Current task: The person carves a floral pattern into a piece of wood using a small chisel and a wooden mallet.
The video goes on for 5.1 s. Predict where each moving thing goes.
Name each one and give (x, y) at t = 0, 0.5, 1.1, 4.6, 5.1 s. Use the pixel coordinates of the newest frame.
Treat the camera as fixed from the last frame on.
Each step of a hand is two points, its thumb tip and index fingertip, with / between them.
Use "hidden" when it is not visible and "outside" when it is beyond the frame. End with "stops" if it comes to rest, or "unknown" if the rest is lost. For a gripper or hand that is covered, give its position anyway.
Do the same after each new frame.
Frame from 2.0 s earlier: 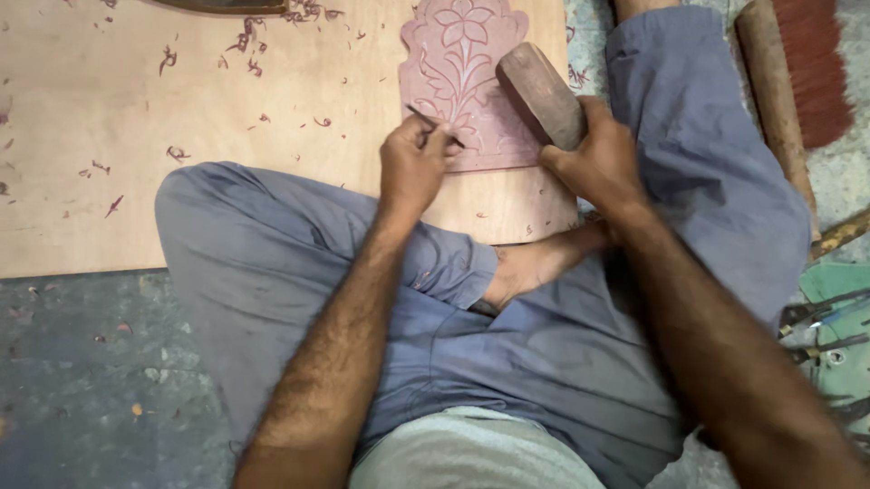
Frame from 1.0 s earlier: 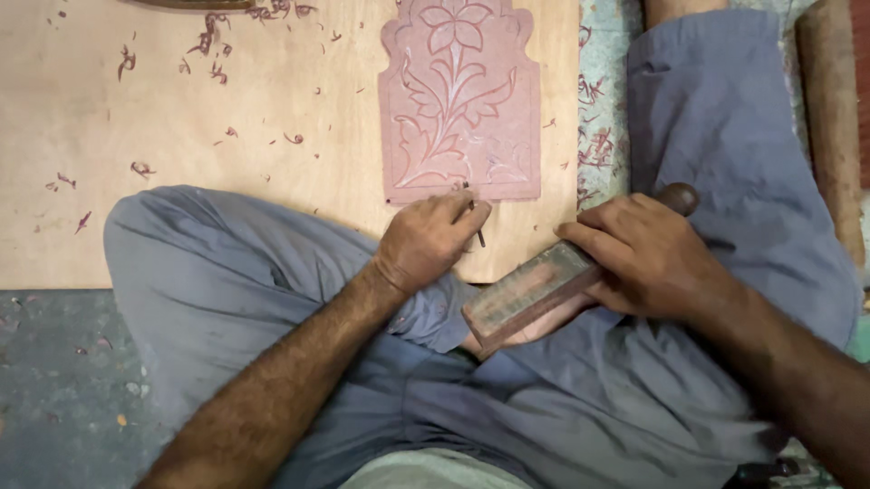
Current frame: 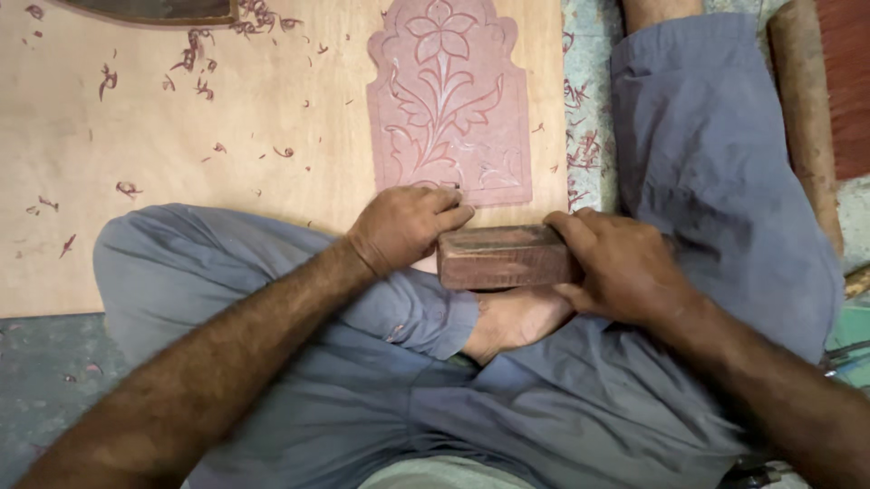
wooden mallet: (533, 257) (557, 221) (651, 99) (500, 31) (529, 35)
small metal chisel: hidden hidden (335, 100) (475, 115) (485, 115)
left hand: (444, 228)/(468, 210) (426, 169)/(438, 154) (348, 101)/(347, 94) (481, 126)/(485, 131) (492, 132)/(494, 140)
right hand: (566, 290)/(555, 220) (576, 263)/(575, 195) (618, 158)/(661, 129) (523, 95)/(528, 11) (547, 99)/(558, 17)

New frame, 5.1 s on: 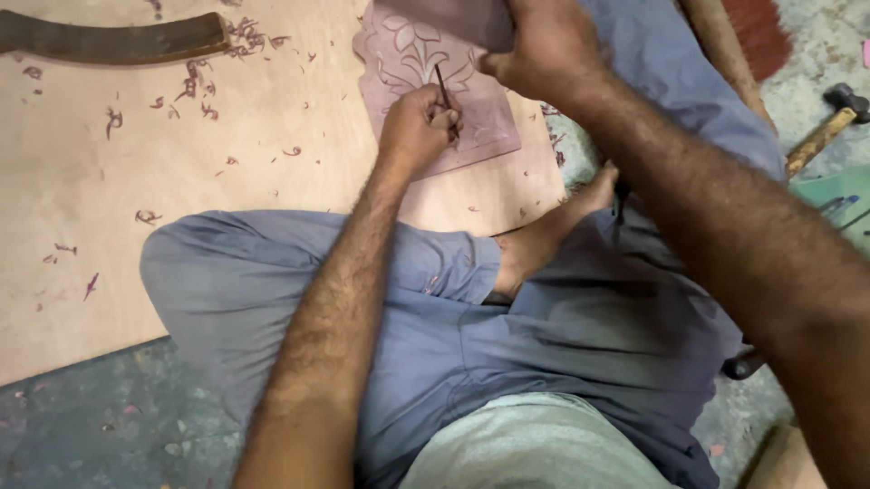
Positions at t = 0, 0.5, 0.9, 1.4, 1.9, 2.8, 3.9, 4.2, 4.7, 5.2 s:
wooden mallet: (469, 16) (499, 31) (521, 41) (534, 54) (536, 64) (548, 80) (591, 72) (533, 107) (507, 154) (507, 154)
small metal chisel: (444, 98) (451, 95) (461, 98) (466, 102) (468, 108) hidden hidden (422, 181) (493, 203) (505, 198)
left hand: (454, 112)/(457, 117) (460, 110)/(463, 116) (461, 114)/(465, 120) (464, 126)/(467, 130) (463, 128)/(467, 134) (414, 104)/(417, 106) (459, 208)/(453, 208) (423, 201)/(413, 206) (481, 230)/(476, 223) (490, 219)/(492, 214)

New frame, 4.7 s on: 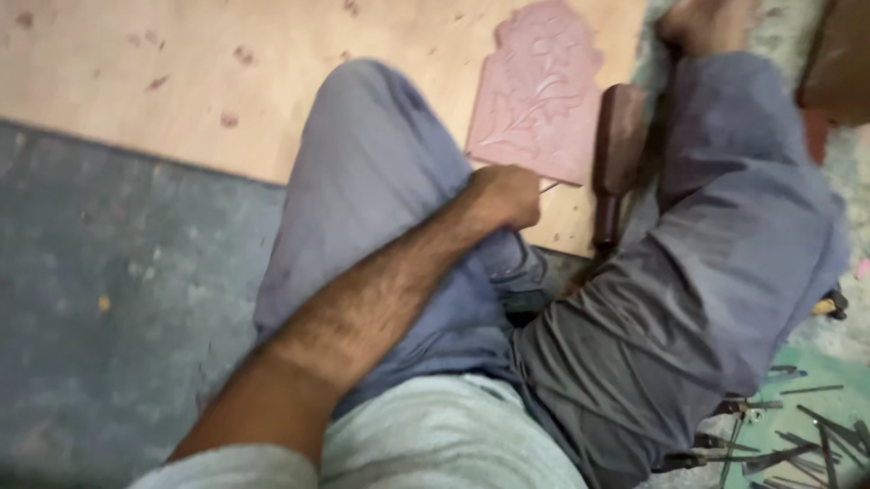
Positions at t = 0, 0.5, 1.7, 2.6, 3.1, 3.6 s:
wooden mallet: (617, 152) (617, 152) (618, 130) (706, 80) (627, 27) (635, 26)
small metal chisel: (546, 189) (558, 190) (477, 74) (482, 22) (506, 60) (521, 64)
left hand: (525, 207)/(520, 200) (535, 203)/(536, 200) (486, 33)/(489, 58) (494, 28)/(500, 42) (510, 74)/(509, 61) (522, 77)/(525, 66)
right hand: (657, 13)/(678, 18) (569, 196)/(586, 190) (598, 146)/(638, 121) (671, 107)/(717, 79) (628, 73)/(663, 30) (634, 76)/(663, 16)

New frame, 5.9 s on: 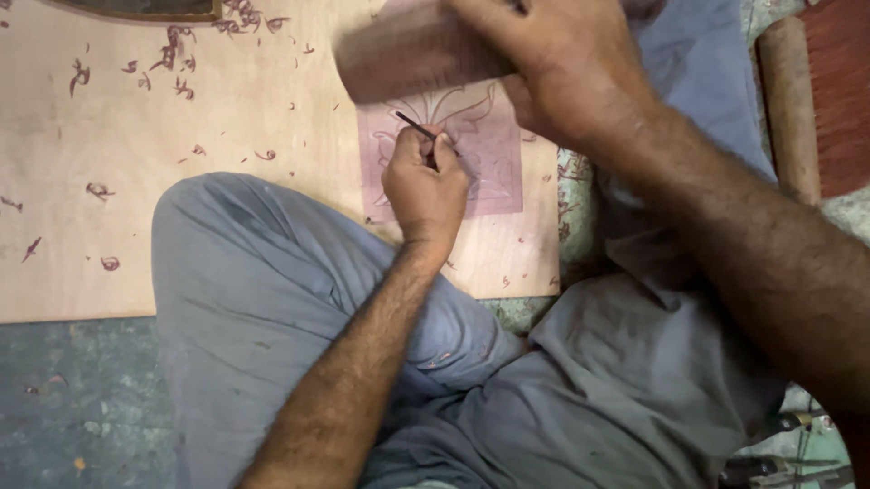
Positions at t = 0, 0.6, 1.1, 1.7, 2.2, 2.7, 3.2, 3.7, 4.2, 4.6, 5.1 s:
wooden mallet: (455, 43) (476, 36) (515, 31) (478, 52) (446, 70) (427, 81) (418, 93) (424, 96) (454, 73) outside (579, 9)
small metal chisel: (427, 133) (399, 115) (429, 119) (436, 135) (429, 145) (428, 152) (425, 160) (430, 160) (416, 147) (431, 118) (402, 122)
left hand: (443, 140)/(440, 139) (416, 116)/(414, 114) (438, 124)/(434, 118) (447, 140)/(447, 133) (446, 145)/(442, 141) (445, 146)/(445, 147) (441, 149)/(444, 147) (443, 148)/(450, 149) (425, 135)/(436, 136) (450, 117)/(454, 119) (410, 120)/(407, 113)
right hand: (496, 72)/(456, 13) (530, 69)/outside (547, 58)/(545, 8) (531, 67)/(485, 8) (491, 72)/(442, 28) (474, 77)/(421, 45) (465, 84)/(416, 60) (473, 87)/(417, 62) (510, 75)/(462, 23) (594, 23)/outside (546, 43)/outside

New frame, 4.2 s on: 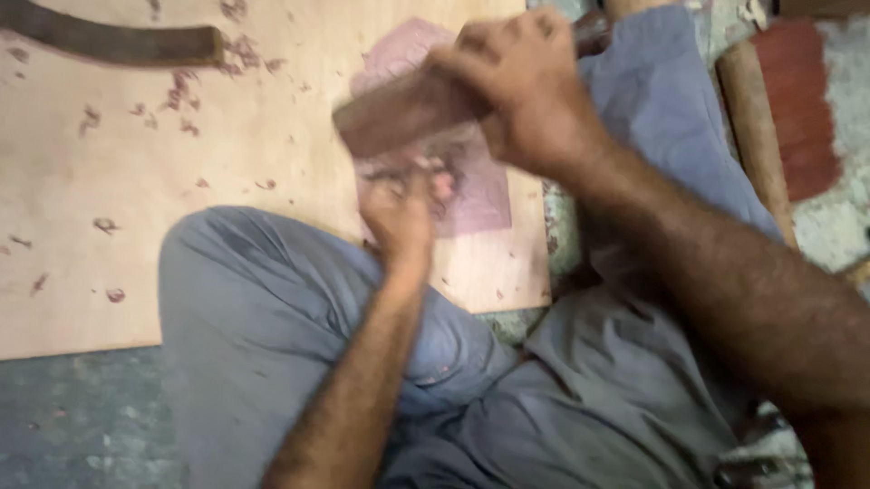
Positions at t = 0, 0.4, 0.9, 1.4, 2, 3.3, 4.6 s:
wooden mallet: (435, 102) (583, 21) (545, 38) (451, 68) (396, 91) (542, 51) (688, 25)
small metal chisel: (405, 171) (419, 143) (391, 148) (407, 148) (401, 156) (418, 157) (375, 157)
left hand: (413, 159)/(424, 160) (436, 142)/(440, 143) (399, 146)/(395, 140) (412, 149)/(412, 143) (413, 151)/(417, 152) (429, 152)/(430, 147) (393, 157)/(391, 162)
right hand: (487, 101)/(439, 57) (561, 50)/outside (518, 70)/(542, 10) (480, 108)/(461, 23) (435, 93)/(388, 64) (558, 89)/(541, 18) (665, 77)/(710, 71)

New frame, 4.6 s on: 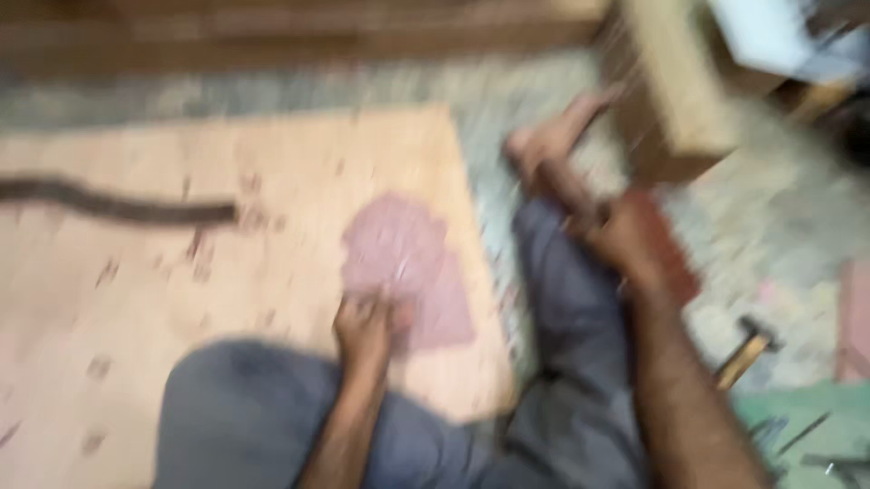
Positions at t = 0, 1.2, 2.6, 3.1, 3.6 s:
wooden mallet: (578, 201) (399, 244) (380, 246) (378, 254) (387, 254)
small metal chisel: (370, 297) (389, 291) (388, 297) stops
left hand: (385, 296)/(383, 300) (400, 290)/(396, 288) stops
right hand: (573, 231)/(600, 226) (438, 251)/(418, 225) (422, 247)/(393, 233) (420, 248)/(383, 231) (421, 245)/(392, 229)

